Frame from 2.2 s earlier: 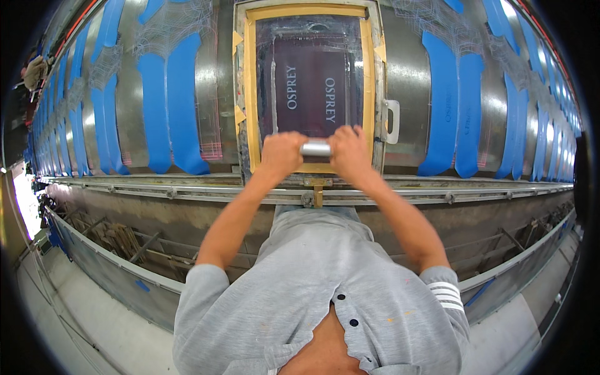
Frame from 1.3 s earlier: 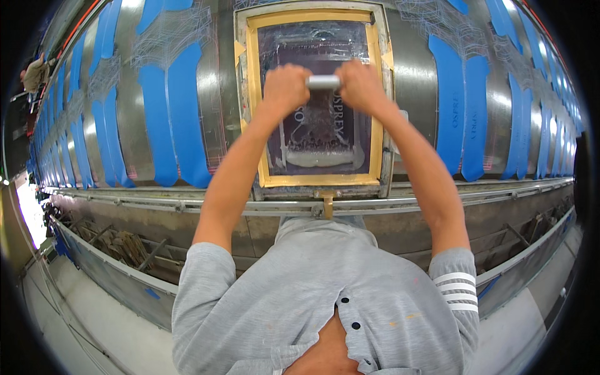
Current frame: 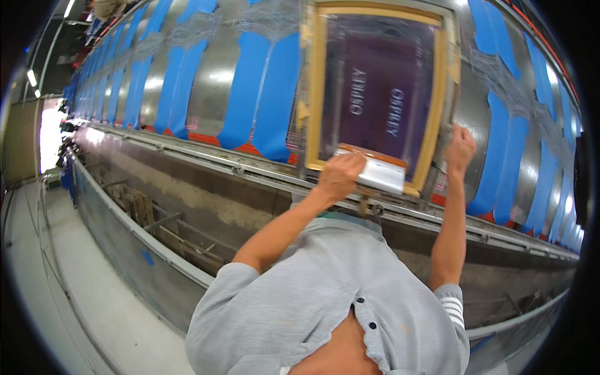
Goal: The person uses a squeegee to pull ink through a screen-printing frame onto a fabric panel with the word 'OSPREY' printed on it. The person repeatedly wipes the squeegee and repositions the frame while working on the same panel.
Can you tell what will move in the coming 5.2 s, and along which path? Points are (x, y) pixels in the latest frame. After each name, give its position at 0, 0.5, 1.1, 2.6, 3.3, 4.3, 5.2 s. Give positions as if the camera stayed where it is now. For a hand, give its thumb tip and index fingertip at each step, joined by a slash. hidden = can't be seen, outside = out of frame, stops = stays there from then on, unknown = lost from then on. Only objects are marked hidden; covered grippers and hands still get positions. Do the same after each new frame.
squeegee with metal handle: (370, 170) (404, 170) (412, 170) (401, 165) (408, 173) (405, 170) (413, 117)
yellow-taped OSPREY screen-printing frame: (377, 98) (401, 97) (411, 96) (400, 99) stops
left hand: (351, 171)/(361, 162) (381, 172)/(398, 160) (393, 171)/(406, 161) (383, 165)/(395, 157) (389, 179)/(401, 165) (384, 173)/(398, 163) (390, 116)/(401, 112)
right hand: (455, 123)/(452, 129) (472, 123)/(466, 131) (478, 125)/(471, 131) (519, 192)/(519, 197) (478, 127)/(474, 131) (422, 181)/(418, 169) (435, 124)/(429, 118)

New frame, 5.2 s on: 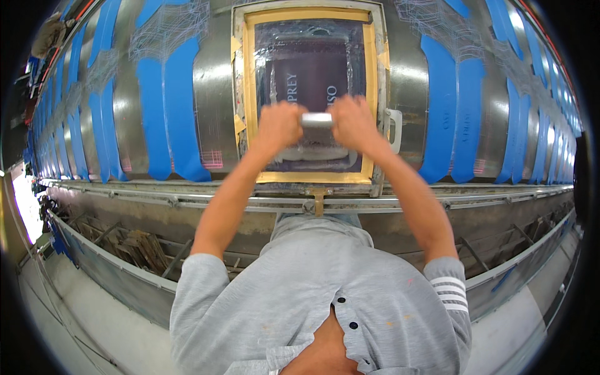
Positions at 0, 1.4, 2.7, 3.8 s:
squeegee with metal handle: (316, 119) (356, 170) (311, 68) (305, 48)
yellow-taped OSPREY screen-printing frame: (310, 95) (348, 94) (305, 92) (305, 92)
left hand: (294, 123)/(305, 116) (340, 176)/(346, 164) (291, 72)/(300, 66) (283, 49)/(293, 43)
right hand: (338, 121)/(333, 117) (430, 111)/(427, 119) (394, 96)/(400, 97) (325, 50)/(321, 46)

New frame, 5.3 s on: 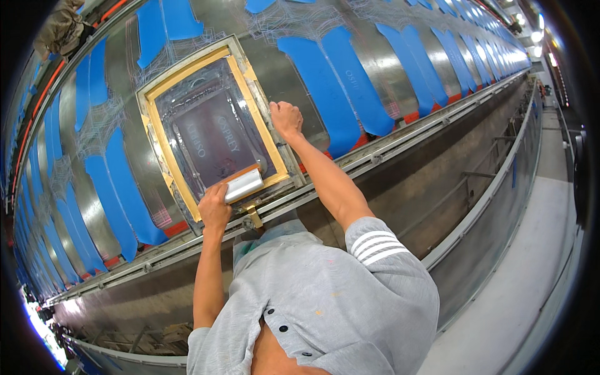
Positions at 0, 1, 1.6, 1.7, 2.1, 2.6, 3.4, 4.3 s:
squeegee with metal handle: (236, 185) (60, 303) (43, 171) (85, 89) outside outside (349, 5) (438, 123)
yellow-taped OSPREY screen-printing frame: (212, 131) (43, 232) (294, 106) stops
left hand: (221, 201)/(225, 188) (61, 311)/(56, 301) (40, 179)/(41, 166) (76, 102)/(82, 92) outside outside (338, 7)/(342, 6) (429, 131)/(432, 116)
right hand: (273, 104)/(277, 112) (45, 216)/(56, 220) (73, 116)/(82, 121) (134, 62)/(146, 57) outside outside (363, 4)/(358, 4) (440, 53)/(439, 50)

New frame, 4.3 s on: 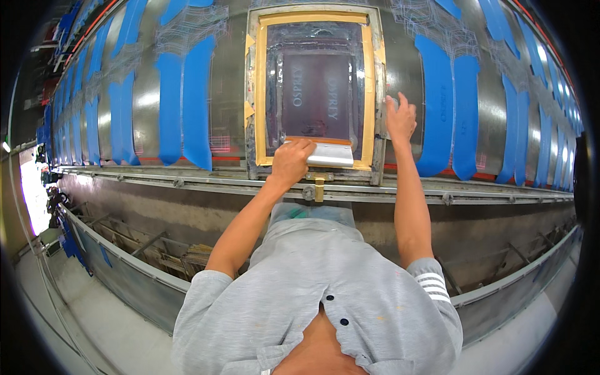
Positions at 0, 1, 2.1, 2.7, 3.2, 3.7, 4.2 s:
squeegee with metal handle: (319, 153) (204, 146) (185, 155) (209, 44) (214, 12) (220, 6) (225, 40)
yellow-taped OSPREY screen-printing frame: (315, 91) (208, 94) (191, 112) (254, 93) stops
left hand: (303, 154)/(314, 145) (199, 149)/(201, 142) (177, 155)/(181, 148) (199, 48)/(206, 43) (207, 13)/(211, 10) (211, 8)/(215, 7) (214, 41)/(222, 36)
right hand: (384, 100)/(393, 97) (246, 88)/(248, 95) (233, 103)/(237, 111) (254, 51)/(260, 55) (223, 12)/(222, 9) (229, 5)/(229, 6) (234, 40)/(233, 37)

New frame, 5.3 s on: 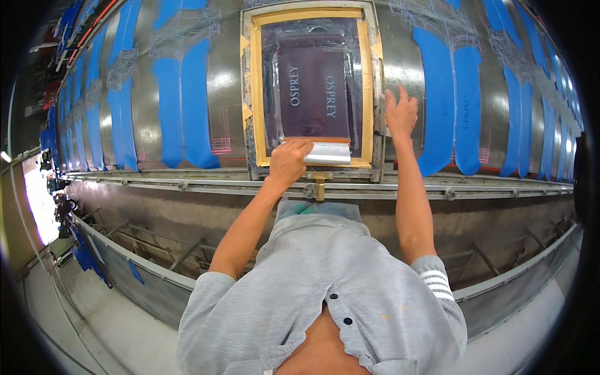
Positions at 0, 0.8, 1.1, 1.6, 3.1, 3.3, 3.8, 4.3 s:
squeegee with metal handle: (317, 152) (301, 185) (290, 178) (279, 184) (289, 95) (291, 128) (292, 142) (293, 182)
yellow-taped OSPREY screen-printing frame: (312, 89) (289, 122) (278, 121) (279, 117) (285, 142) stops
left hand: (299, 155)/(308, 146) (283, 190)/(292, 178) (273, 182)/(281, 173) (263, 189)/(271, 177) (270, 103)/(280, 98) (274, 132)/(284, 124) (274, 146)/(283, 141) (276, 186)/(287, 175)
right hand: (378, 93)/(386, 90) (365, 124)/(365, 128) (349, 120)/(349, 124) (347, 119)/(346, 122) (306, 102)/(304, 99) (308, 131)/(303, 126) (310, 145)/(308, 140) (308, 185)/(306, 179)

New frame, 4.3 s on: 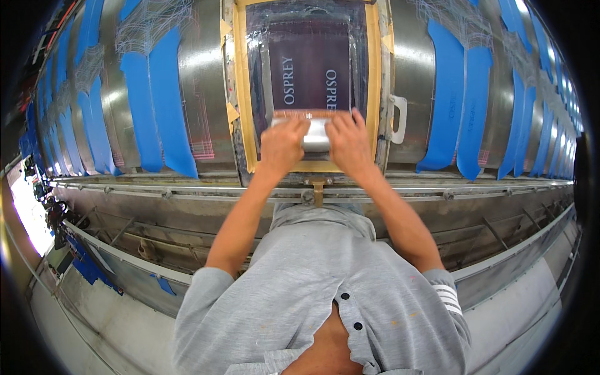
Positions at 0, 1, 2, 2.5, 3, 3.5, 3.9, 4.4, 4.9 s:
squeegee with metal handle: (315, 130) (322, 127) (294, 123) (279, 128) (257, 18) (268, 152) (262, 42) (271, 109) (266, 138)
yellow-taped OSPREY screen-printing frame: (308, 81) (292, 47) (246, 74) (203, 117) stops
left hand: (294, 135)/(308, 122) (304, 131)/(311, 120) (279, 123)/(284, 117) (265, 129)/(270, 117) (236, 30)/(251, 19) (252, 152)/(263, 143) (243, 56)/(253, 45) (250, 112)/(262, 103) (248, 142)/(258, 129)
right hand: (334, 134)/(330, 127) (418, 52)/(415, 68) (380, 43)/(386, 51) (379, 79)/(383, 87) (271, 25)/(272, 5) (285, 155)/(283, 148) (286, 48)/(280, 41) (291, 110)/(290, 106) (286, 145)/(281, 138)

